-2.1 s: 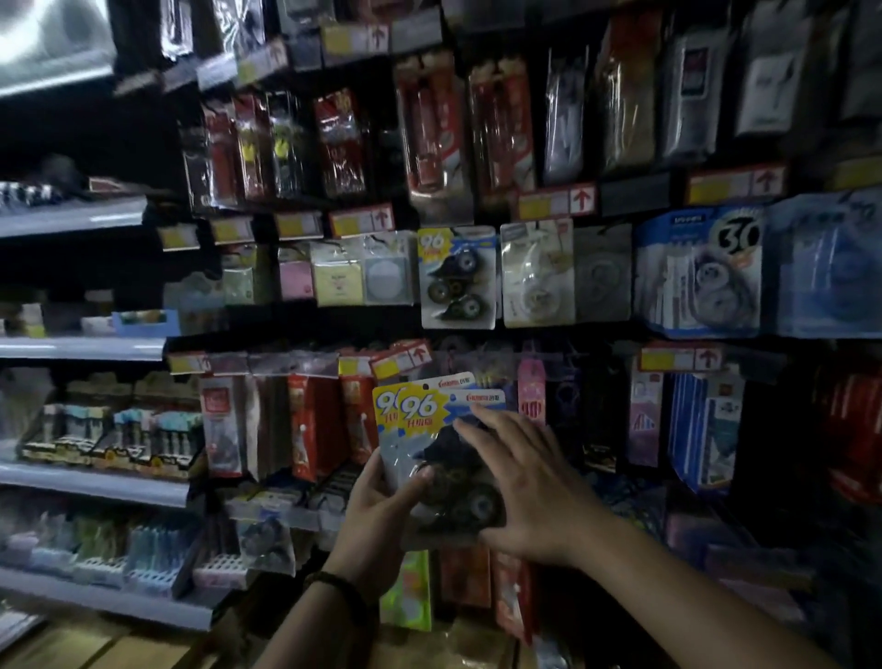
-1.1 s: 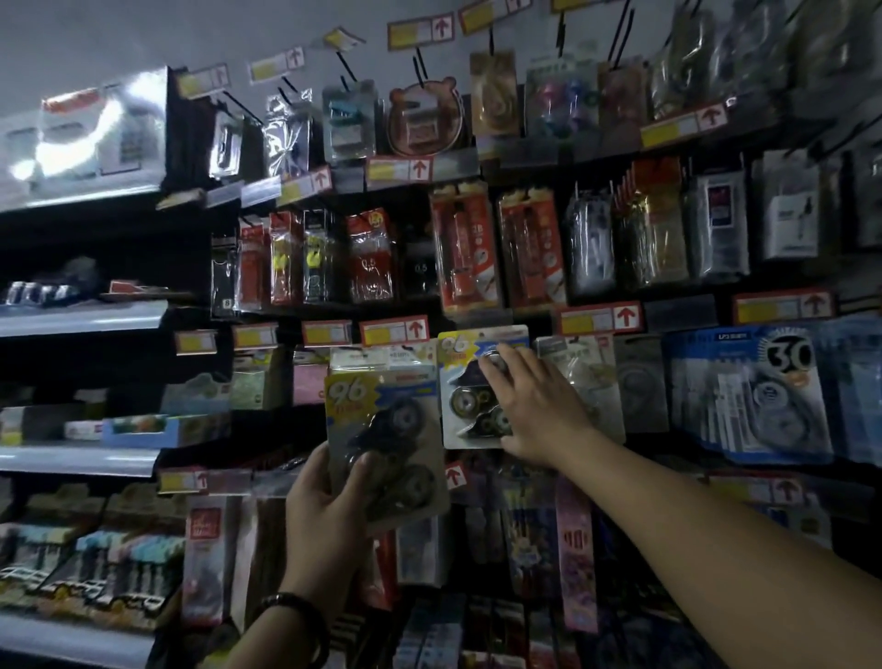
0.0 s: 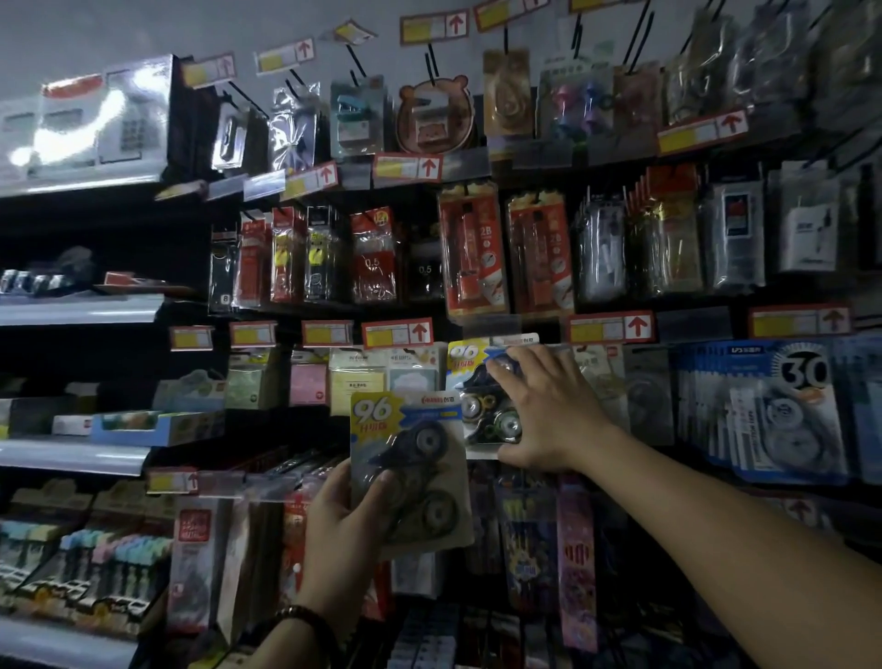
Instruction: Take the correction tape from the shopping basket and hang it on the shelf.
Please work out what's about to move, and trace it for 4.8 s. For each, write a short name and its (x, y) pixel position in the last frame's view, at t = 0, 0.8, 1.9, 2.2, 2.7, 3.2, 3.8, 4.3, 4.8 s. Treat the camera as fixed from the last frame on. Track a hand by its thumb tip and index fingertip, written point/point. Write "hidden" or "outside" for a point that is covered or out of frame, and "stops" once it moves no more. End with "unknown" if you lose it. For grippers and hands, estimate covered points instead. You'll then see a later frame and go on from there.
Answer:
yellow and blue correction tape pack: (492, 397) (495, 378) hidden hidden hidden hidden hidden hidden hidden
yellow and blue correction tape pack: (411, 472) (453, 465) (491, 399) (488, 399) (481, 390) stops
left hand: (391, 473)/(396, 458) (427, 461)/(429, 447) (472, 518)/(474, 492) (473, 526)/(477, 505) outside outside outside unknown
right hand: (498, 453)/(496, 363) (471, 521)/(451, 416) (512, 452)/(492, 363) (515, 447)/(494, 378) (533, 647)/(531, 605) outside outside unknown

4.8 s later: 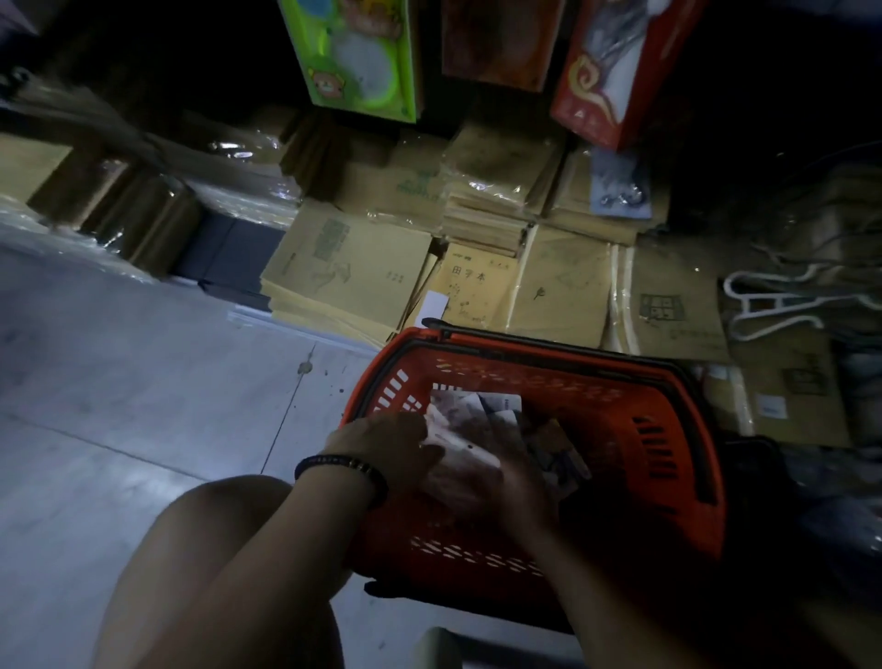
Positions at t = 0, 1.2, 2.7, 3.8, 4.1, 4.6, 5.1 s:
yellow and blue correction tape pack: (455, 441) (577, 532) hidden hidden hidden hidden hidden
left hand: (440, 443)/(428, 439) (468, 505)/(508, 369) unknown

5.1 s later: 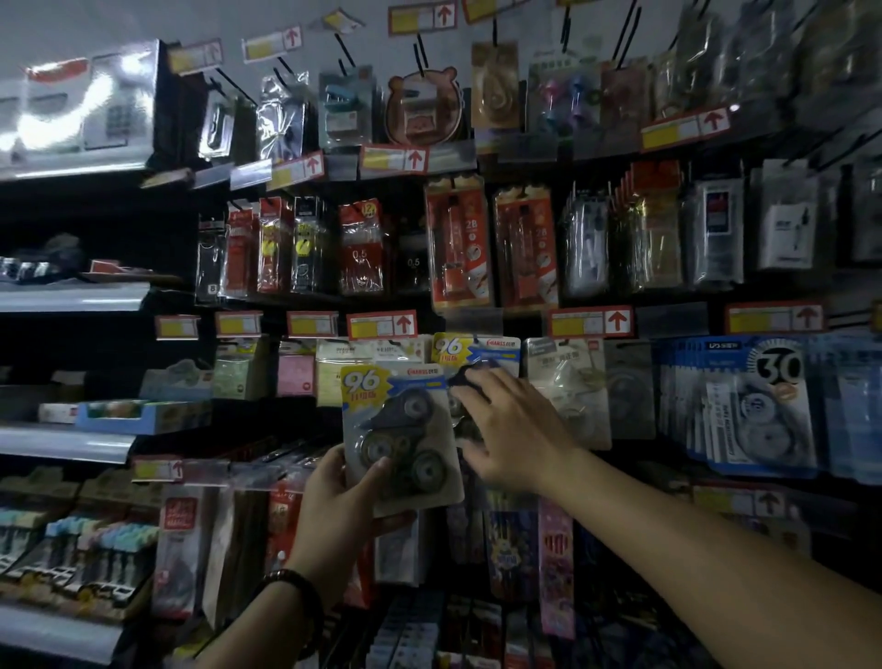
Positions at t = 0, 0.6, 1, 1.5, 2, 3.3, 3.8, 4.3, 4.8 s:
yellow and blue correction tape pack: (401, 439) (455, 432) (473, 389) (470, 387) (473, 386) hidden hidden hidden hidden
left hand: (384, 458)/(381, 442) (429, 468)/(410, 438) (434, 480)/(424, 451) (444, 497)/(441, 479) (445, 536)/(447, 520) outside outside outside outside
right hand: (457, 441)/(455, 384) (465, 496)/(463, 393) (486, 445)/(478, 359) (478, 446)/(474, 356) (489, 443)/(480, 394) outside outside outside outside

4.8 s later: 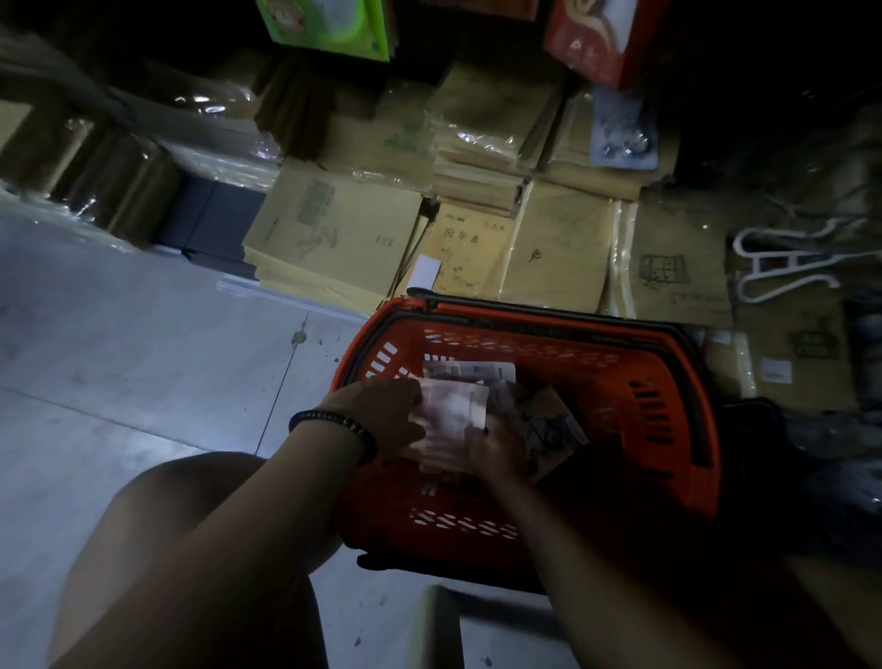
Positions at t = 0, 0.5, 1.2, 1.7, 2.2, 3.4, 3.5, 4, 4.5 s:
left hand: (420, 424)/(420, 399) (499, 487)/(502, 370) unknown
right hand: (471, 428)/(471, 427) (531, 399)/(533, 402) unknown

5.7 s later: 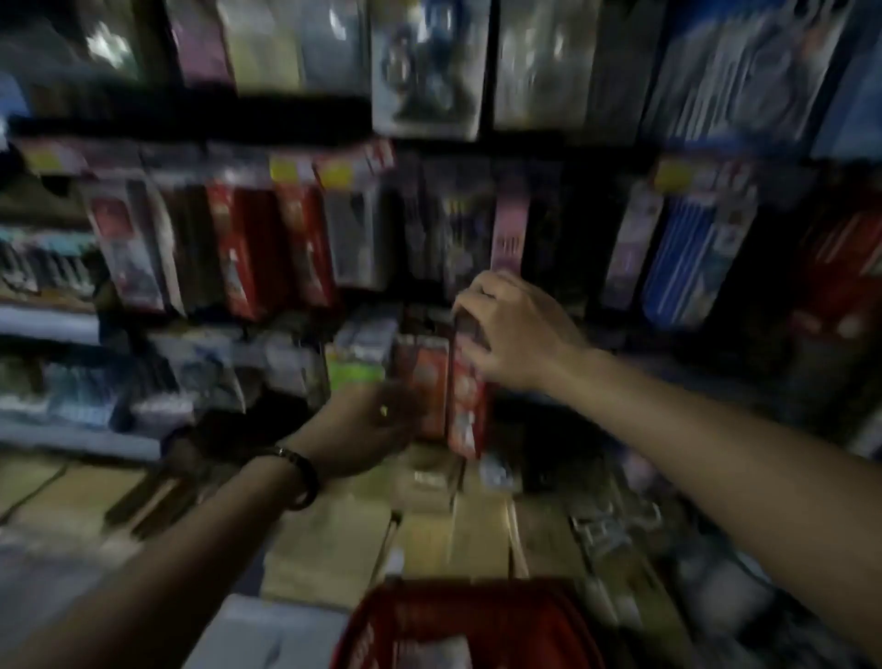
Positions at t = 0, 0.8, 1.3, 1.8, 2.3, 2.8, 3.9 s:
yellow and blue correction tape pack: hidden hidden hidden hidden outside (457, 641) (445, 440)
yellow and blue correction tape pack: hidden hidden hidden hidden outside (446, 628) (380, 418)
left hand: (416, 422)/(418, 423) outside outside (427, 655)/(415, 650) (409, 667)/(401, 660) outside/(440, 610) (436, 431)/(425, 416)
right hand: (459, 339)/(463, 314) outside outside outside outside (462, 637)/(460, 631) (478, 499)/(449, 365)

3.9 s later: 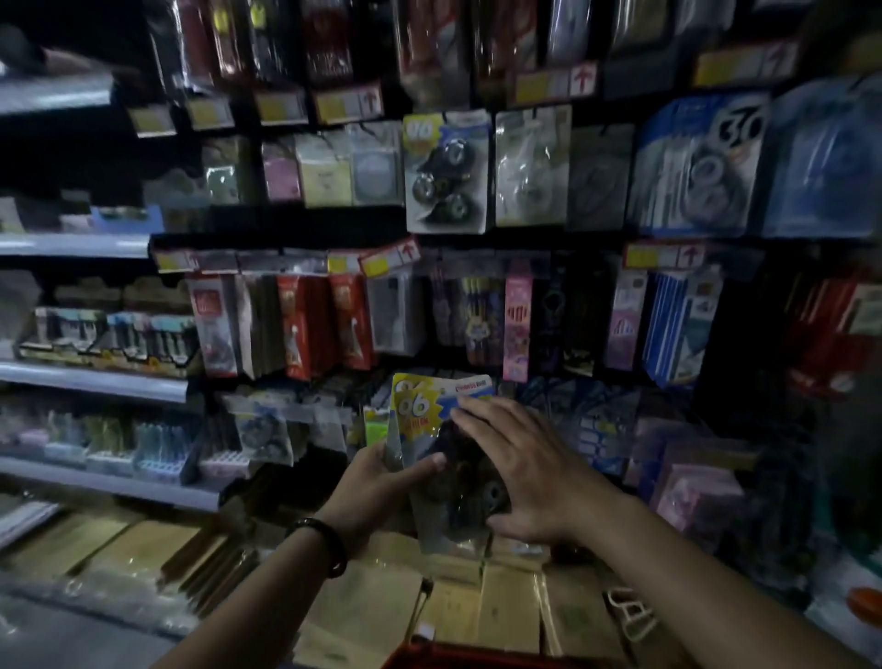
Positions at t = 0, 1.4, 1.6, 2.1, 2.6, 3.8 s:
yellow and blue correction tape pack: (449, 462) (438, 160) (442, 167) (439, 133) (439, 133) hidden
yellow and blue correction tape pack: (402, 448) (360, 218) (364, 221) (379, 213) (412, 215) (444, 169)
left hand: (444, 457)/(440, 450) (358, 239)/(347, 222) (363, 241)/(352, 222) (374, 229)/(362, 209) (410, 225)/(404, 211) (416, 273)/(422, 268)
right hand: (482, 520)/(456, 406) (448, 217)/(440, 132) (443, 222)/(440, 136) (423, 211)/(418, 144) (423, 262)/(409, 175) (455, 226)/(443, 170)

